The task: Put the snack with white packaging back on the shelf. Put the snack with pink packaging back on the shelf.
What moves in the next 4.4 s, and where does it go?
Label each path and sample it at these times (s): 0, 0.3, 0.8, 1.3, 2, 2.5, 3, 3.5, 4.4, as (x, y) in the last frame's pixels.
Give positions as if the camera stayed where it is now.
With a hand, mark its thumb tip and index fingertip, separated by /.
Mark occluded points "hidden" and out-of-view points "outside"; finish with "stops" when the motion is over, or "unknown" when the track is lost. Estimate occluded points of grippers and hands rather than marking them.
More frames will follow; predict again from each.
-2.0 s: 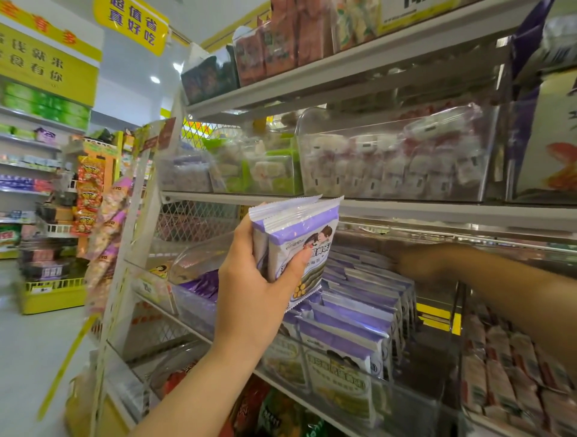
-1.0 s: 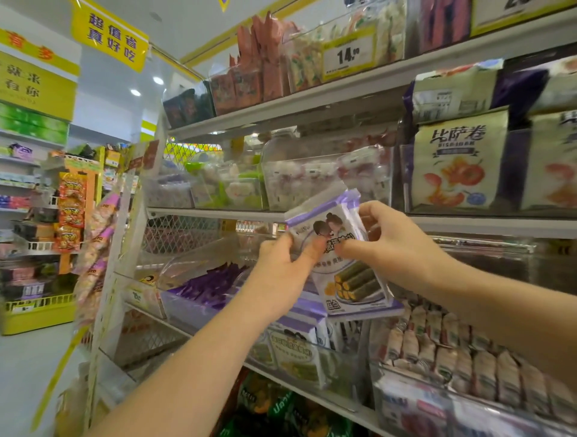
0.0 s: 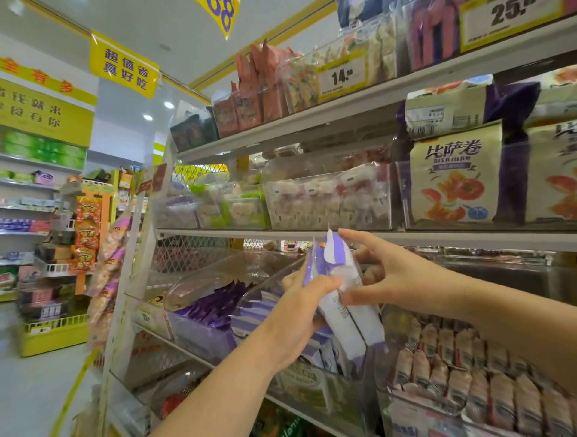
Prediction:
stack of white and purple seaweed roll packs: (343, 293) (342, 295) (347, 364) (345, 366) (337, 400) stops
left hand: (347, 282)/(355, 267) (345, 275)/(339, 258) (337, 356)/(339, 319) (330, 383)/(318, 324) outside outside outside outside outside
right hand: (338, 300)/(329, 228) (331, 293)/(343, 217) (335, 369)/(335, 308) (316, 344)/(324, 312) outside outside outside outside outside

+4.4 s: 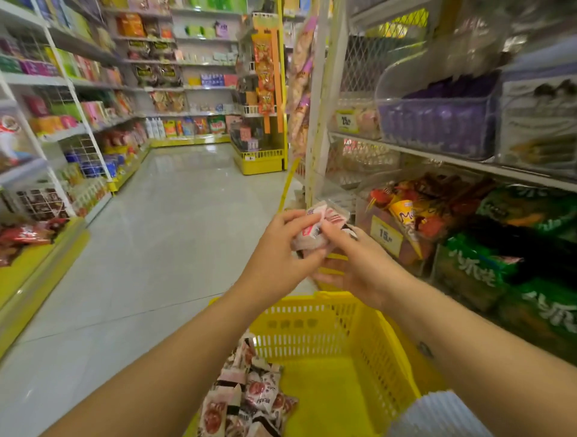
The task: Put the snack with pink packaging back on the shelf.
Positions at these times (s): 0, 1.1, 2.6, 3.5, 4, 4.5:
bunch of pink snack packets: (320, 230) (354, 256) (350, 267) (435, 211) hidden hidden
left hand: (323, 247)/(323, 215) (323, 251)/(332, 248) (340, 245)/(328, 235) (445, 201)/(387, 155) unknown
right hand: (319, 220)/(307, 227) (368, 245)/(357, 235) (349, 278)/(358, 243) (432, 211)/(443, 172) unknown

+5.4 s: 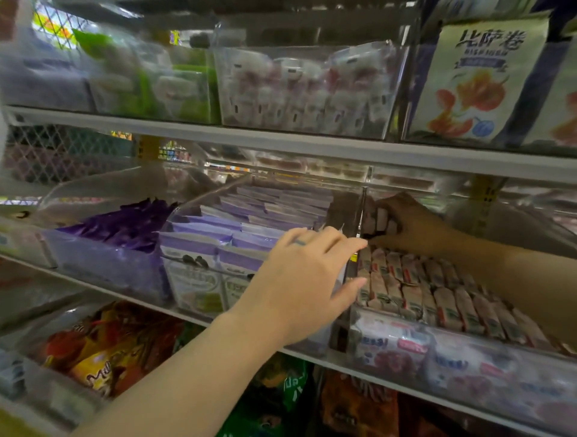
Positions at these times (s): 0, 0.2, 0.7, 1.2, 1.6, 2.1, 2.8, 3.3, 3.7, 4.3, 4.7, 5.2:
bunch of pink snack packets: (379, 219) (379, 221) (384, 222) (415, 275) hidden hidden hidden hidden hidden hidden hidden hidden
left hand: (364, 274)/(361, 237) (364, 274)/(363, 235) (362, 274)/(363, 233) outside outside outside unknown
right hand: (370, 243)/(371, 203) (372, 239)/(367, 203) (385, 243)/(378, 198) outside outside outside outside unknown

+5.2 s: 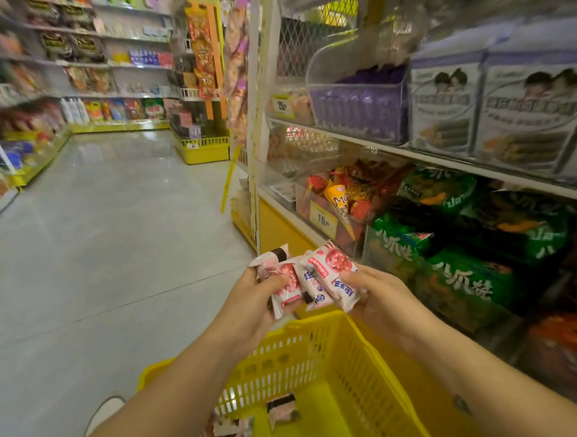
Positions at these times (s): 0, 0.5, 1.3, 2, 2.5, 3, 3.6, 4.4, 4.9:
handful of pink snack packets: (320, 278) (335, 275) (332, 288) (338, 294) (340, 300) (397, 215) hidden outside outside
pink snack packet with black stripe: (270, 259) (291, 264) (295, 288) (286, 277) (288, 282) (327, 205) hidden outside outside
left hand: (288, 277)/(287, 254) (313, 269)/(318, 258) (336, 304)/(316, 275) (325, 305)/(302, 262) (314, 287)/(317, 279) (395, 190)/(333, 175) unknown
right hand: (337, 279)/(325, 273) (346, 271)/(335, 266) (341, 269)/(327, 277) (351, 299)/(361, 279) (355, 299)/(349, 276) (422, 198)/(380, 206) unknown

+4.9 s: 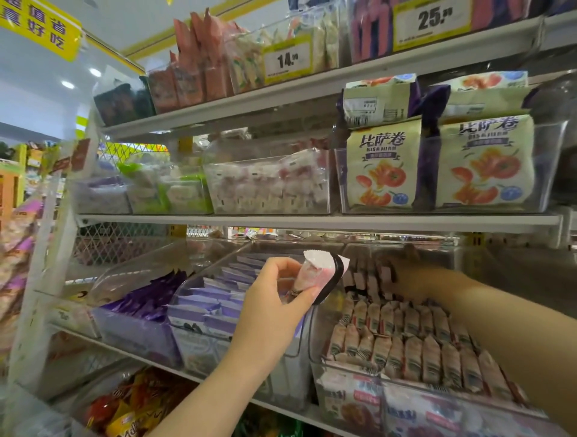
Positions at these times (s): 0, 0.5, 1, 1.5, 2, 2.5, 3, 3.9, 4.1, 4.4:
pink snack packet with black stripe: (320, 273) (340, 287) (379, 276) (427, 269) (415, 270) (410, 274) hidden hidden hidden hidden
left hand: (319, 286)/(309, 269) (334, 294)/(332, 285) (359, 305)/(367, 292) (354, 318)/(355, 302) (353, 318)/(358, 303) (347, 312)/(353, 299) (347, 310)/(355, 300) outside outside unknown
right hand: (379, 283)/(373, 255) (371, 261)/(364, 252) (384, 285)/(368, 252) (427, 265)/(429, 258) (416, 266)/(422, 258) (406, 272)/(409, 252) (398, 282)/(396, 271) outside outside unknown

